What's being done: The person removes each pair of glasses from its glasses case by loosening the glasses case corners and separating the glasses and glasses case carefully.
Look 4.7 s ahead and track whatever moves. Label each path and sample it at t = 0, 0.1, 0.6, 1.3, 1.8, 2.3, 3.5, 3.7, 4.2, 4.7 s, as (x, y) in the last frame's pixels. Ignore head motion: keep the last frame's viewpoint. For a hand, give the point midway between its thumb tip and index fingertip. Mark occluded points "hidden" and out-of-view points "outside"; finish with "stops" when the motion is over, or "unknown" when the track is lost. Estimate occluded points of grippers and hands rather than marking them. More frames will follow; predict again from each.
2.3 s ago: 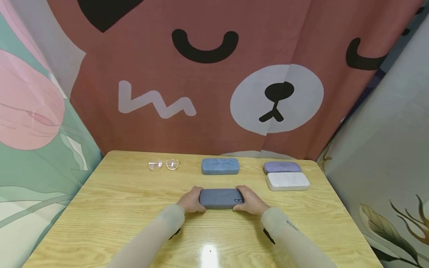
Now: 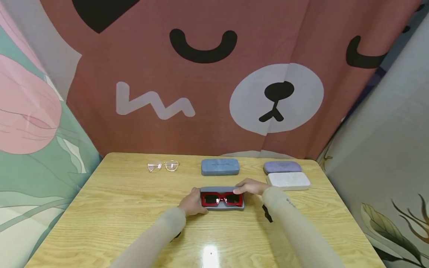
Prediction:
left hand: (207, 203) (207, 203) (208, 203) (207, 203) (207, 203) (203, 204) (224, 199) stops
right hand: (236, 191) (235, 190) (235, 189) (238, 189) (241, 197) (242, 199) stops

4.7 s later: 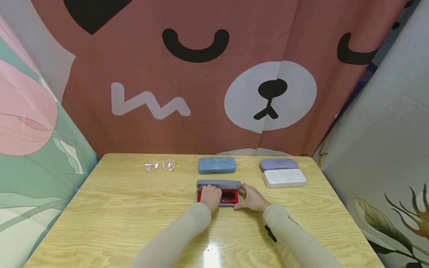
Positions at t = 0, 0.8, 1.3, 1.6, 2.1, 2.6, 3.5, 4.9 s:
red sunglasses: (219, 197) (219, 196) (214, 197) (206, 198) (190, 197) (173, 194) (157, 184) (157, 181)
left hand: (220, 197) (219, 197) (215, 198) (206, 199) (189, 199) (171, 196) (156, 186) (157, 182)

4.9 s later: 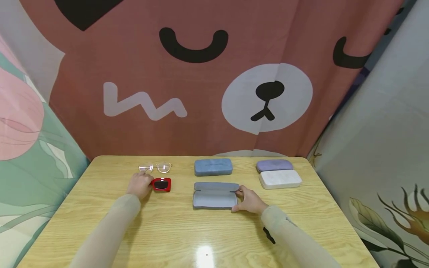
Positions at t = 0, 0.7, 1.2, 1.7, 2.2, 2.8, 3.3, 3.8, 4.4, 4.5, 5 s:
left hand: (152, 185) (154, 185) (155, 183) (155, 184) (158, 182) (163, 188) (169, 192) (174, 196) (181, 197) (181, 197) (186, 195)

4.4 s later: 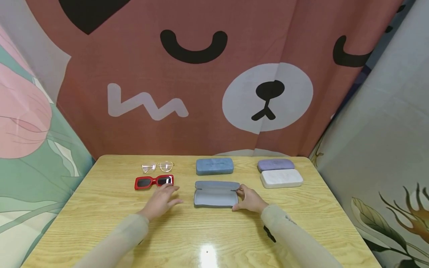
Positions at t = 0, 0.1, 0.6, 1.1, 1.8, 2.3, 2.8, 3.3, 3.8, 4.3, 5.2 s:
left hand: (182, 195) (183, 195) (187, 194) (192, 188) (200, 184) (202, 184) (205, 186) (203, 186) (202, 188) (204, 194) (204, 196)

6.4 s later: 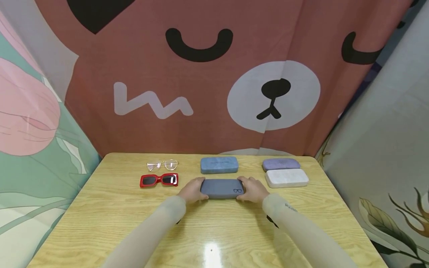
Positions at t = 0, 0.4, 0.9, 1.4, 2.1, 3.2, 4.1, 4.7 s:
gray glasses case: (222, 188) (222, 184) (222, 182) stops
left hand: (208, 188) (209, 185) (209, 181) stops
right hand: (239, 189) (239, 184) (238, 182) (237, 181) stops

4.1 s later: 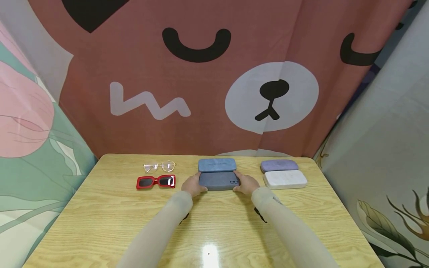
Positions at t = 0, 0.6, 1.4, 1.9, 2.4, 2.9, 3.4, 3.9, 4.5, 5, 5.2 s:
left hand: (206, 181) (206, 181) (203, 181) (199, 189) (206, 191) (228, 189) (248, 185) (259, 184) (268, 183) (272, 184) (272, 184)
right hand: (235, 181) (235, 180) (239, 180) (250, 183) (259, 185) (271, 184) (284, 182) (293, 180) (301, 180) stops

